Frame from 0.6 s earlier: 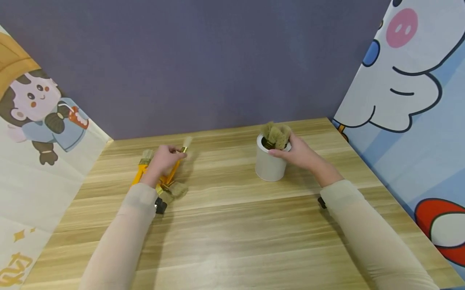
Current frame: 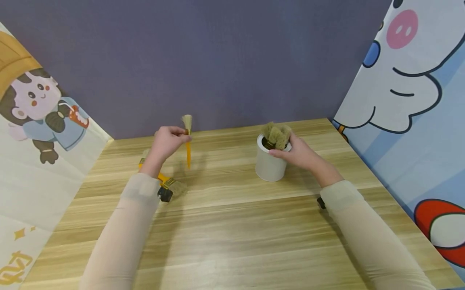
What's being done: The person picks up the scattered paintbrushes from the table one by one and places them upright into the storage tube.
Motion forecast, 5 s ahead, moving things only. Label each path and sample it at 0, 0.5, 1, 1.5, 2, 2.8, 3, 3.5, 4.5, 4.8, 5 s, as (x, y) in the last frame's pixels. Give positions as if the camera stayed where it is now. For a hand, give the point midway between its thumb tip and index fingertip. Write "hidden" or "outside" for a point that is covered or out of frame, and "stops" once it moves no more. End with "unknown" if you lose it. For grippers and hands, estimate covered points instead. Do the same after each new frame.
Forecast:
narrow yellow-handled paintbrush: (188, 141) (236, 118) (267, 120) (276, 137) (279, 139) (279, 141) (277, 141) hidden hidden hidden hidden
left hand: (191, 134) (238, 114) (270, 115) (281, 137) (283, 141) (283, 142) (275, 137) (221, 130) (140, 153) (141, 157) (145, 158)

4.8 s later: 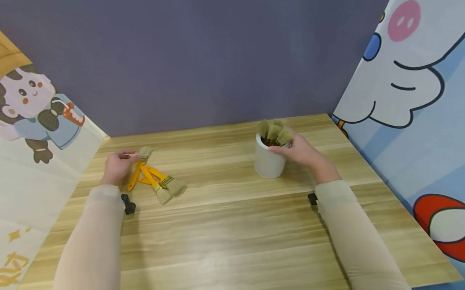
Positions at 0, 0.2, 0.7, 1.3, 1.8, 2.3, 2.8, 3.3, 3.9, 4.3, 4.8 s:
yellow-handled paintbrush: (139, 167) (138, 168) (135, 165) (135, 164) (135, 164) (134, 164) (132, 138) (224, 93) (271, 131) (272, 140) (272, 140)
left hand: (138, 155) (141, 156) (139, 160) (141, 160) (140, 162) (140, 163) (132, 127) (225, 87) (275, 125) (279, 139) (282, 140)

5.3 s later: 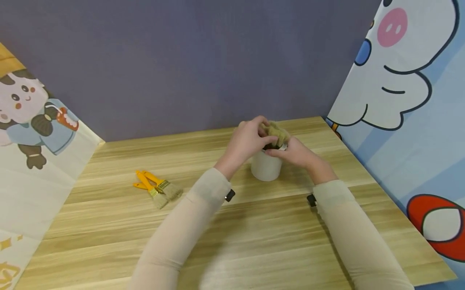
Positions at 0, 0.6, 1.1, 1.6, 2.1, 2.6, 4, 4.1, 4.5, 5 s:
wide yellow-handled paintbrush: (162, 184) (162, 184) (162, 184) (162, 184) (164, 184) (165, 179) (225, 121) (233, 115) (256, 118) (261, 134)
left hand: (276, 132) (266, 125) (192, 125) (167, 179) (168, 188) (168, 183) (227, 119) (236, 114) (260, 115) (265, 134)

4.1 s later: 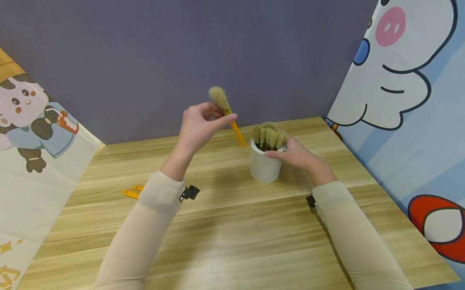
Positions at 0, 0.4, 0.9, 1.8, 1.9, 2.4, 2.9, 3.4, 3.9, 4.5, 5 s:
wide yellow-handled paintbrush: (230, 117) (252, 119) (258, 135) (263, 141) (263, 141) (262, 140) (261, 140) (260, 143) hidden hidden hidden
yellow-handled paintbrush: (132, 194) (132, 194) (132, 194) (132, 194) (132, 194) (132, 194) (132, 194) (132, 194) (132, 194) (145, 202) (143, 201)
left hand: (233, 116) (257, 116) (263, 135) (267, 134) (267, 133) (267, 131) (265, 130) (222, 142) (167, 187) (155, 209) (157, 201)

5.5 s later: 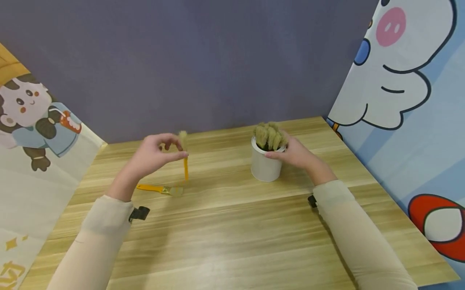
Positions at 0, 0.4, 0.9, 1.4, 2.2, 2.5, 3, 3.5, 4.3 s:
yellow-handled paintbrush: (185, 155) (230, 121) (253, 122) (257, 128) (262, 143) (261, 142) (261, 143) (258, 141) hidden
left hand: (186, 152) (230, 115) (256, 114) (261, 117) (266, 142) (265, 138) (265, 135) (255, 129) (171, 190)

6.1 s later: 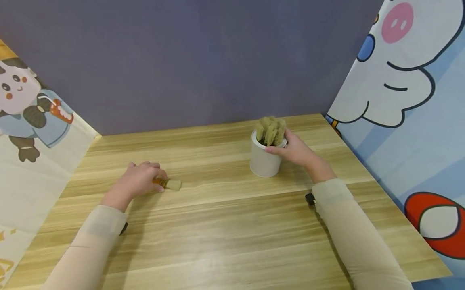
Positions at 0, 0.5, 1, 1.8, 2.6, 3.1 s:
yellow-handled paintbrush: (158, 181) (171, 174) (243, 112) (265, 133) (266, 138) (266, 138)
left hand: (166, 188) (180, 178) (246, 108) (269, 130) (274, 125) (271, 132)

